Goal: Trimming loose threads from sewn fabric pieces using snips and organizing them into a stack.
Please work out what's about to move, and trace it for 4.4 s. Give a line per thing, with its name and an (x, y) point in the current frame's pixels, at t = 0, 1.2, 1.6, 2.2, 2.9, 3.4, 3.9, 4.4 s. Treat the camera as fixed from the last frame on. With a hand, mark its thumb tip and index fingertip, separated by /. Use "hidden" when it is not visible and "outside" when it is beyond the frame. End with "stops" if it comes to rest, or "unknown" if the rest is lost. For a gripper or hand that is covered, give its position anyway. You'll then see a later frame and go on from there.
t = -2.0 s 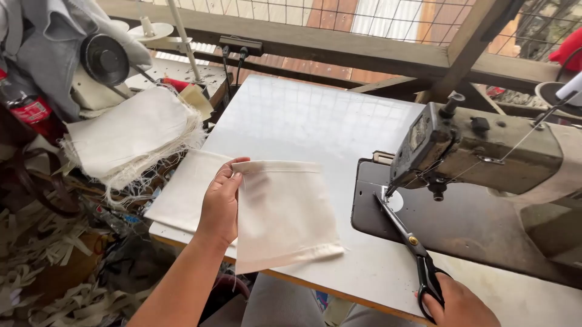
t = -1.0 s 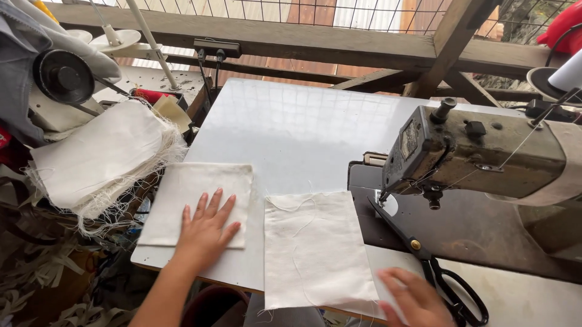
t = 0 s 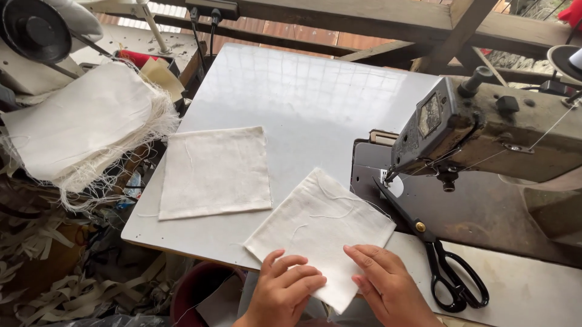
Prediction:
white hemmed fabric square: (320, 236) (239, 320) outside (213, 297) stops
white hemmed fabric square: (216, 173) (216, 173) (216, 173) (216, 173) (276, 207) (291, 215) (292, 195) (283, 201)
purple thread snips: hidden hidden hidden hidden outside (564, 296) (390, 280) (345, 241)
left hand: (317, 285)/(321, 284) outside outside (222, 305)/(216, 288) (278, 248)/(301, 230) (235, 188)/(248, 191) (316, 232)/(318, 236) (330, 246)/(326, 209)
right hand: (356, 277)/(347, 249) (354, 297)/(349, 272) (332, 296)/(328, 250) (346, 305)/(338, 262) outside unknown

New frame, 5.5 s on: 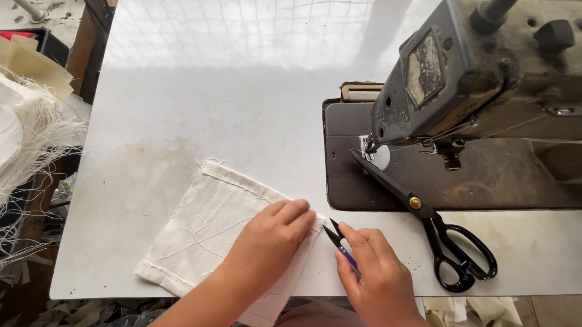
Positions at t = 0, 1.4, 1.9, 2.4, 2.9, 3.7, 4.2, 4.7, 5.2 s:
white hemmed fabric square: (227, 241) (260, 246) (269, 231) (272, 220) (278, 226) (284, 221) (285, 220) (285, 223) (272, 218)
purple thread snips: (343, 247) (342, 247) (316, 236) (301, 319) (315, 321) (319, 317) (313, 313) (344, 296) (389, 248)
left hand: (297, 229)/(312, 216) (252, 165)/(247, 168) (223, 285)/(203, 308) (283, 318)/(292, 313) (298, 318)/(309, 324) (299, 312)/outside (301, 309)/outside (298, 311)/(316, 304) (332, 277)/(340, 248)
right hand: (343, 251)/(343, 226) (336, 261)/(336, 221) (314, 247)/(313, 211) (308, 326)/(294, 297) outside/(309, 300) (325, 325)/(316, 296) (323, 322)/(315, 294) (338, 307)/(338, 274) (384, 253)/(391, 224)

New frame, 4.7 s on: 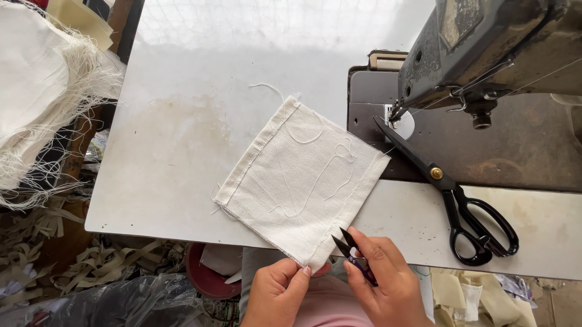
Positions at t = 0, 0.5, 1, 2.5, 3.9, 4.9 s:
white hemmed fabric square: (302, 182) (290, 170) (289, 177) (290, 175) (302, 184) (304, 183)
purple thread snips: (355, 255) (404, 216) (395, 227) (429, 221) (378, 213) (376, 208)
left hand: (308, 268)/(326, 264) (345, 234)/(355, 207) (362, 246)/(374, 209) (363, 245)/(373, 210) (347, 183)/(344, 195) (348, 183)/(348, 195)
right hand: (347, 266)/(351, 234) (399, 221)/(409, 193) (393, 233)/(398, 204) (418, 226)/(438, 198) (375, 220)/(382, 192) (373, 216)/(381, 189)

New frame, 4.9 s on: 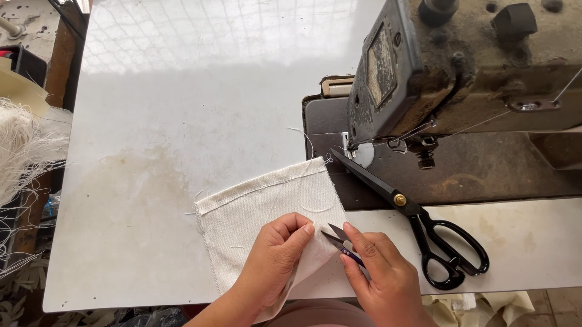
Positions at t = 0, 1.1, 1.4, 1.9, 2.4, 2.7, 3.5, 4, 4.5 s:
white hemmed fabric square: (268, 232) (265, 233) (263, 239) (266, 241) (250, 229) (246, 228) (268, 249) (269, 245) (263, 248)
purple thread snips: (346, 247) (502, 211) stops
left hand: (314, 225)/(315, 238) (320, 234)/(316, 247) (321, 238)/(317, 251) (322, 238)/(321, 252) (297, 218)/(298, 230) (305, 236)/(306, 246) (335, 310)/(324, 287) (323, 303)/(330, 300) (327, 312)/(312, 275)
right hand: (345, 254)/(348, 228) (339, 255)/(349, 221) (338, 252)/(330, 248) (333, 261)/(328, 263) (346, 303)/(343, 316) (323, 258)/(324, 229) (347, 284)/(343, 298) (338, 280)/(332, 285) (344, 272)/(336, 270)

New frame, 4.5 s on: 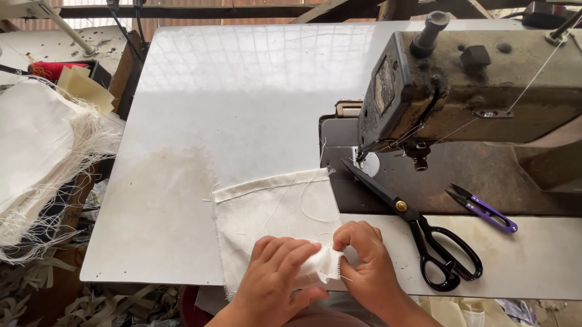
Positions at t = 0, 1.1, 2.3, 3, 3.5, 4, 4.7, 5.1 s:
white hemmed fabric square: (276, 229) (275, 214) (331, 268) (327, 267) (326, 278) (327, 276) (326, 251) (333, 220)
large black tailor scissors: (408, 213) (436, 244) (446, 218) stops
left hand: (327, 286)/(317, 250) (273, 209)/(285, 216) (311, 291)/(319, 301) (322, 293)/(309, 303) (324, 300)/(308, 312) (340, 291)/(345, 306) (294, 262)/(301, 267) (308, 262)/(302, 265)
right hand: (344, 259)/(337, 254) (417, 244)/(381, 223) (314, 276)/(313, 272) (329, 275)/(334, 282) (331, 283)/(315, 263) (356, 288)/(350, 296) (370, 267)/(362, 263) (349, 273)/(337, 272)

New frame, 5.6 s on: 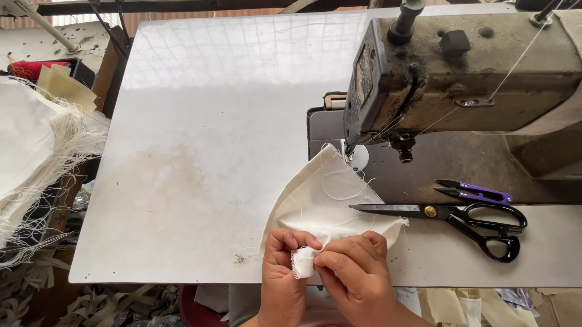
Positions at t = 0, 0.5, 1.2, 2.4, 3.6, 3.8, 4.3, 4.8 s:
white hemmed fabric square: (327, 209) (321, 214) (232, 212) (287, 256) (337, 290) (334, 288) (326, 276) (334, 262)
left hand: (320, 256)/(294, 251) (304, 237)/(295, 232) (182, 206)/(186, 225) (280, 204)/(278, 208) (315, 251)/(318, 268) (309, 250)/(311, 248) (332, 252)/(329, 262) (339, 233)/(329, 224)
right hand: (321, 259)/(318, 262) (355, 272)/(352, 278) (376, 267)/(365, 243) (296, 276)/(290, 277) (369, 286)/(358, 271) (355, 287)/(344, 268) (345, 277)/(334, 266) (353, 255)/(345, 239)

